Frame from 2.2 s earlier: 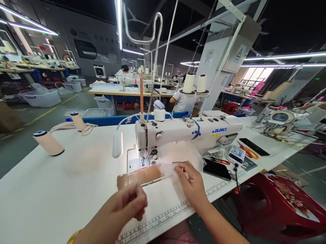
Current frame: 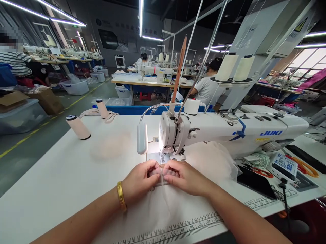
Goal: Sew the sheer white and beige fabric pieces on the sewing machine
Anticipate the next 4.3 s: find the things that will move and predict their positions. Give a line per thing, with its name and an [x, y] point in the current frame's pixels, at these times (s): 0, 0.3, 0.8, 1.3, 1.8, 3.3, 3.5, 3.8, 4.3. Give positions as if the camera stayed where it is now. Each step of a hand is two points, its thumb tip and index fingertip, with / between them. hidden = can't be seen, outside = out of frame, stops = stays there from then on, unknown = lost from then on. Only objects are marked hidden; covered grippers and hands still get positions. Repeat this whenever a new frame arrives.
sheer pale beige fabric piece: [162, 186] [165, 185] [164, 185] [165, 186] [165, 185] [164, 178] [164, 175] [167, 163] [165, 177]
left hand: [163, 176]/[157, 178] [166, 171]/[157, 179] [165, 172]/[161, 176] [167, 174]/[162, 176] [162, 169]/[160, 171] [159, 195]/[160, 189] [155, 174]/[158, 181] [157, 171]/[159, 174] [161, 177]/[159, 188]
right hand: [168, 178]/[168, 178] [167, 173]/[168, 175] [166, 172]/[168, 176] [166, 172]/[168, 177] [168, 167]/[170, 172] [168, 192]/[167, 179] [171, 177]/[169, 180] [174, 162]/[171, 165] [172, 177]/[175, 183]

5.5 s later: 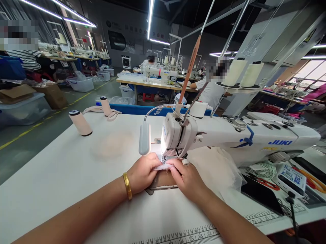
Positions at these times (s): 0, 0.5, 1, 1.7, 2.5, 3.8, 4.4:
sheer pale beige fabric piece: [164, 166] [165, 175] [165, 171] [164, 168] [161, 165] [165, 172] [164, 170]
left hand: [155, 167]/[160, 174] [152, 179]/[162, 187] [155, 174]/[161, 182] [156, 167]/[159, 176] [159, 172]/[156, 170] [161, 169]/[162, 175] [159, 179]/[163, 189]
right hand: [173, 166]/[167, 166] [177, 182]/[171, 187] [178, 178]/[170, 180] [178, 173]/[168, 175] [178, 172]/[165, 166] [182, 175]/[171, 175] [174, 179]/[166, 183]

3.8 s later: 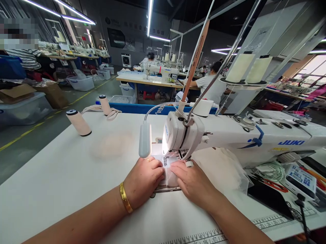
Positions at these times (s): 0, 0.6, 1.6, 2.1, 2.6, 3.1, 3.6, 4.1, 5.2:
sheer pale beige fabric piece: [167, 174] [166, 171] [165, 164] [163, 164] [148, 182] [158, 188] [161, 186] [164, 186] [165, 187]
left hand: [163, 171]/[164, 177] [161, 181]/[165, 192] [160, 166]/[163, 168] [158, 169]/[155, 175] [142, 170]/[142, 174] [153, 181]/[156, 175] [160, 180]/[156, 180] [167, 177]/[160, 187] [166, 176]/[167, 181]
right hand: [185, 176]/[173, 177] [177, 181]/[168, 185] [181, 171]/[168, 165] [178, 173]/[167, 173] [156, 200]/[144, 197] [167, 190]/[165, 199] [168, 181]/[168, 183] [168, 176]/[168, 178] [169, 176]/[170, 179]

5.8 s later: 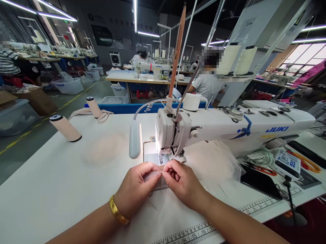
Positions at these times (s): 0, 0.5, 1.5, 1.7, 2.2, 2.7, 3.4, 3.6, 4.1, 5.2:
sheer pale beige fabric piece: [161, 186] [162, 187] [160, 183] [162, 184] [164, 177] [163, 175] [164, 178] [164, 178] [164, 178] [162, 173]
left hand: [161, 173]/[161, 179] [163, 176]/[157, 176] [155, 170]/[157, 171] [156, 174]/[158, 183] [159, 172]/[161, 177] [157, 172]/[159, 178] [154, 176]/[161, 177] [154, 176]/[161, 179] [153, 177]/[162, 178] [158, 172]/[162, 175]
right hand: [164, 174]/[165, 177] [166, 173]/[168, 179] [167, 171]/[170, 176] [167, 169]/[167, 173] [170, 170]/[163, 173] [170, 168]/[167, 173] [172, 171]/[165, 173] [171, 172]/[167, 178] [172, 172]/[165, 175] [172, 168]/[166, 171]

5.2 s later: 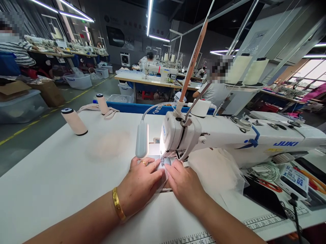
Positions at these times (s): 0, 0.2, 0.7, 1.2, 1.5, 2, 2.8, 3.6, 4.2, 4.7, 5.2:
sheer pale beige fabric piece: [164, 175] [163, 175] [162, 174] [160, 172] [164, 175] [164, 172] [164, 169] [163, 166] [166, 174] [170, 175] [164, 171]
left hand: [160, 173]/[163, 177] [159, 175]/[163, 175] [153, 175]/[155, 185] [157, 168]/[158, 175] [155, 177]/[158, 187] [151, 176]/[157, 183] [155, 170]/[161, 176] [157, 169]/[161, 171] [155, 168]/[151, 174] [164, 190]/[168, 186] [160, 178]/[163, 183]
right hand: [173, 171]/[167, 173] [174, 171]/[167, 172] [170, 176]/[165, 182] [168, 176]/[167, 184] [172, 179]/[172, 188] [173, 176]/[173, 186] [174, 173]/[171, 181] [173, 170]/[164, 171] [182, 167]/[174, 168] [181, 173]/[173, 176] [178, 180]/[171, 186]

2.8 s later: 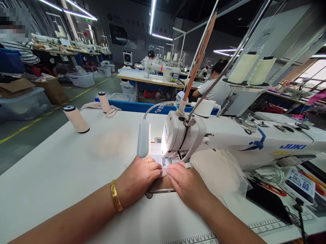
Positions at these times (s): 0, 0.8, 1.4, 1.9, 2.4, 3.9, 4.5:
sheer pale beige fabric piece: [165, 169] [163, 166] [167, 174] [171, 175] [165, 171] [159, 162] [154, 150]
left hand: [156, 170]/[162, 176] [158, 169]/[161, 171] [156, 168]/[152, 173] [165, 190]/[168, 186] [161, 178]/[163, 183] [159, 151]/[158, 154] [156, 141]/[153, 141]
right hand: [175, 173]/[172, 182] [174, 171]/[165, 171] [183, 167]/[176, 168] [182, 173]/[174, 176] [178, 181]/[172, 187] [178, 169]/[165, 162] [177, 172]/[164, 168]

